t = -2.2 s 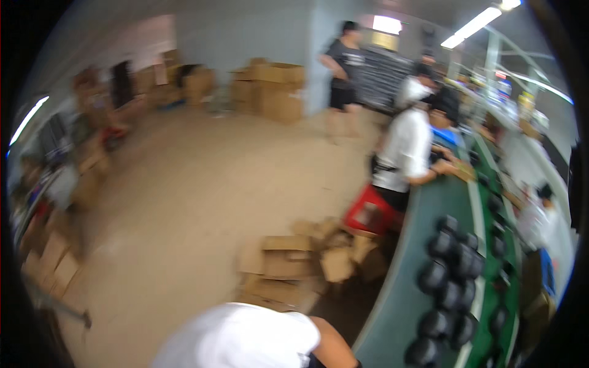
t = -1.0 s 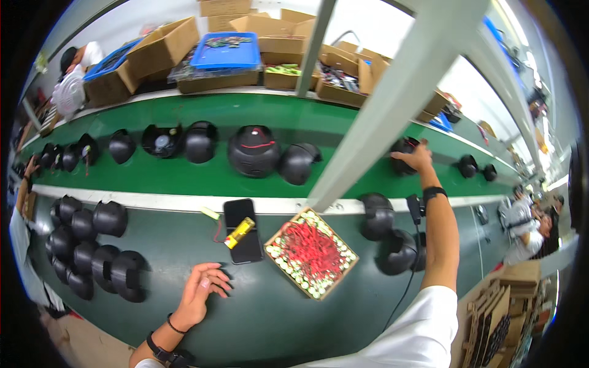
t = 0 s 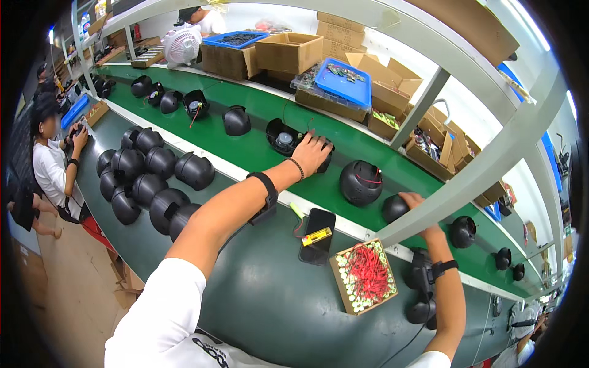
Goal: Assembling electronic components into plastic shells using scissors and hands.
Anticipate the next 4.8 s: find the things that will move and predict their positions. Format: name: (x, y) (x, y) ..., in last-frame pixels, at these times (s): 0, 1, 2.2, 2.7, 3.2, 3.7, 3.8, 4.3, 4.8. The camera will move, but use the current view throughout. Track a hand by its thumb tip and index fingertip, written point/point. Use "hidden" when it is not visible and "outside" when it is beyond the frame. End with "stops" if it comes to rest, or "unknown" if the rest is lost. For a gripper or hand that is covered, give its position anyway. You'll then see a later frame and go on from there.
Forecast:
black plastic half shell: (318, 155) (215, 195) stops
black plastic half shell: (397, 209) (232, 218) stops
black shell with speaker and wires: (283, 137) (283, 137) (265, 308) (261, 308) (258, 310) (259, 309) (261, 307) (274, 307) (278, 305)
left hand: (315, 170)/(331, 143) (267, 149)/(261, 131) (245, 306)/(247, 287) (247, 296)/(248, 284) (245, 308)/(246, 304) (248, 311)/(249, 305) (253, 313)/(254, 308) (256, 313)/(261, 308) (261, 306)/(268, 273)
right hand: (401, 220)/(401, 194) (233, 246)/(260, 217) (278, 312)/(288, 277) (265, 318)/(277, 280) (262, 320)/(270, 288) (264, 317)/(279, 286) (265, 316)/(282, 286) (271, 312)/(295, 283) (269, 307)/(296, 280)

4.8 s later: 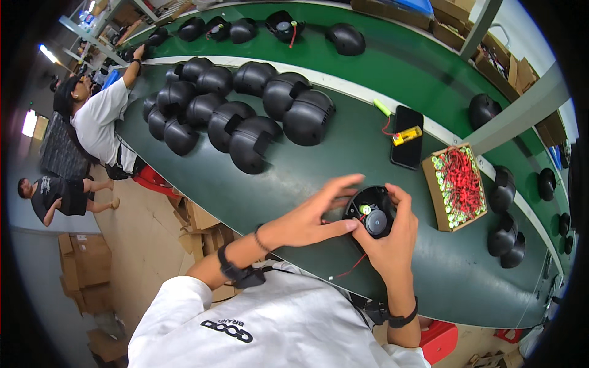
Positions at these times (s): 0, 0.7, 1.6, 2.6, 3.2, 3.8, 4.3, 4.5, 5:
black plastic half shell: (308, 117) (308, 117) (308, 117) (352, 210) stops
black shell with speaker and wires: (372, 215) (351, 189) (295, 192) (315, 205) stops
left hand: (349, 220)/(357, 178) (342, 196)/(333, 149) (267, 177)/(282, 167) (326, 189)/(335, 166) (323, 184)/(342, 169) (326, 205)/(345, 167) (324, 194)/(344, 163) (324, 195)/(343, 167) (323, 183)/(343, 171)
right hand: (357, 221)/(388, 186) (374, 212)/(378, 203) (292, 246)/(289, 234) (336, 251)/(356, 175) (336, 252)/(358, 175) (337, 252)/(359, 174) (336, 249)/(362, 172) (335, 249)/(361, 172) (334, 251)/(359, 176)

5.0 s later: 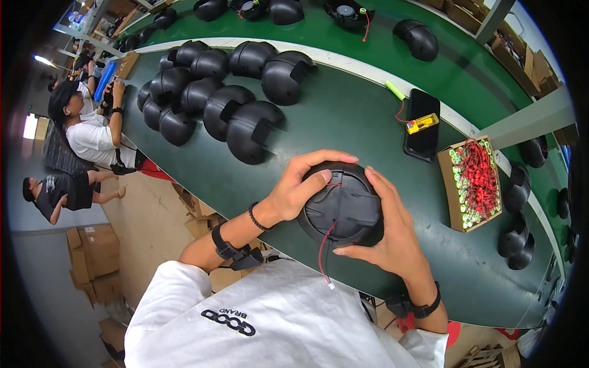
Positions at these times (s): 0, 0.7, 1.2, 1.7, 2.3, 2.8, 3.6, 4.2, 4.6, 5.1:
black plastic half shell: (359, 205) (364, 200) (365, 245) (357, 236) (410, 245) (392, 68) (392, 25) (435, 39) stops
black shell with speaker and wires: (320, 203) (322, 207) (330, 250) (325, 235) (373, 245) (365, 65) (374, 25) (442, 44) stops
black shell with speaker and wires: (346, 12) (346, 12) (346, 12) (346, 12) (346, 12) (386, 23) (429, 170) (385, 195) (374, 217) (371, 207)
left hand: (329, 177)/(352, 162) (313, 145)/(344, 143) (324, 275)/(366, 185) (326, 271)/(348, 193) (352, 259)/(396, 180) (356, 122)/(395, 60) (386, 50)/(404, 16) (359, 209)/(358, 165) (359, 221)/(377, 175) (340, 212)/(340, 200)
right hand: (340, 250)/(370, 170) (323, 221)/(395, 163) (333, 266)/(374, 182) (317, 257)/(363, 196) (359, 248)/(418, 168) (385, 45)/(417, 22) (411, 212)/(452, 181) (361, 252)/(398, 220) (368, 242)/(385, 189) (364, 223)/(376, 175)

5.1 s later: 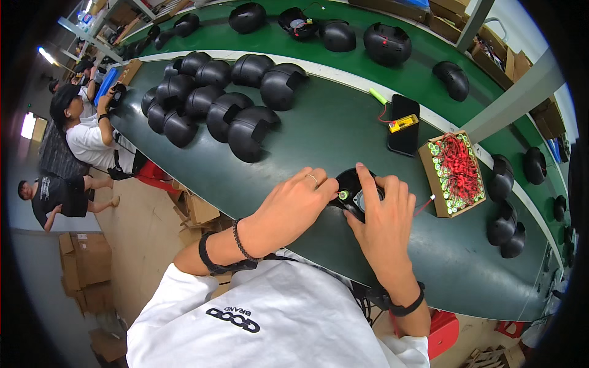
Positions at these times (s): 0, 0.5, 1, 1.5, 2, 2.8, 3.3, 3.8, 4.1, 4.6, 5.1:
black shell with speaker and wires: (358, 194) (364, 193) (368, 194) (383, 193) (378, 183) (356, 173) (347, 173) stops
black plastic half shell: (451, 80) (451, 80) (451, 80) (451, 80) (451, 80) (451, 80) (476, 99) (539, 210) (372, 202) (370, 188) (381, 182)
left hand: (331, 202)/(330, 191) (347, 206)/(346, 199) (339, 213)/(344, 207) (374, 201)/(388, 165) (366, 196)/(366, 145) (340, 147)/(347, 137) (357, 166)/(364, 146) (358, 168)/(371, 152) (357, 170)/(373, 155) stops
right hand: (354, 215)/(361, 166) (355, 208)/(381, 165) (357, 200)/(386, 162) (366, 206)/(399, 166) (392, 208)/(396, 204) (429, 227)/(428, 217) (474, 104)/(485, 86) (538, 210)/(545, 195) (383, 256)/(374, 201) (381, 253)/(376, 199) (379, 232)/(389, 197)

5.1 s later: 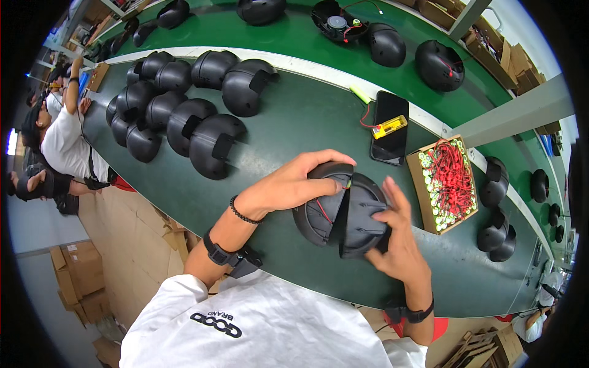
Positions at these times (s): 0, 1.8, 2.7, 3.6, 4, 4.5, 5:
black shell with speaker and wires: (321, 202) (344, 210) (512, 140) (531, 176) stops
black plastic half shell: (364, 216) (369, 213) (516, 145) (536, 178) stops
black shell with speaker and wires: (337, 22) (337, 22) (337, 22) (333, 187) (315, 221) (313, 217) (313, 215)
left hand: (337, 189)/(355, 169) (354, 184)/(364, 161) (338, 35)/(317, 26) (359, 159)/(380, 147) (312, 215)/(321, 183) (292, 220)/(288, 213) (310, 226)/(309, 221)
right hand: (362, 246)/(372, 215) (328, 242)/(391, 172) (505, 130)/(532, 138) (379, 212)/(433, 139) (325, 226)/(330, 163) (318, 225)/(335, 180) (323, 222)/(344, 178)

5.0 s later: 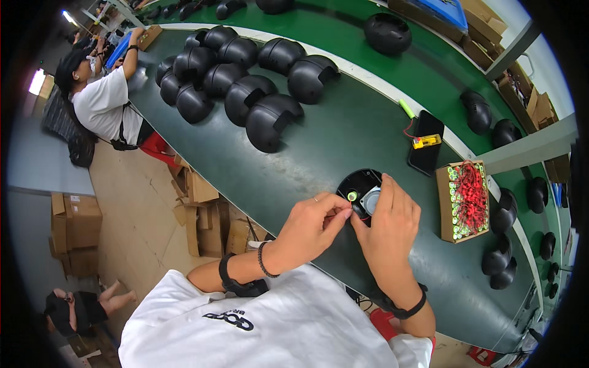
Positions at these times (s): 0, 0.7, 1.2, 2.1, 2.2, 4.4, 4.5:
black shell with speaker and wires: (363, 195) (373, 199) (369, 201) (376, 197) (377, 197) (360, 171) (358, 164)
left hand: (348, 211)/(347, 208) (352, 215)/(357, 208) (347, 203)/(351, 196) (353, 211)/(357, 203) (353, 211)/(357, 202) (352, 179)/(330, 137) (337, 164)/(333, 141)
right hand: (357, 214)/(386, 175) (368, 218)/(393, 168) (365, 222)/(385, 173) (366, 206)/(396, 166) (366, 204)/(396, 165) (370, 197)/(372, 197) (353, 205)/(359, 203)

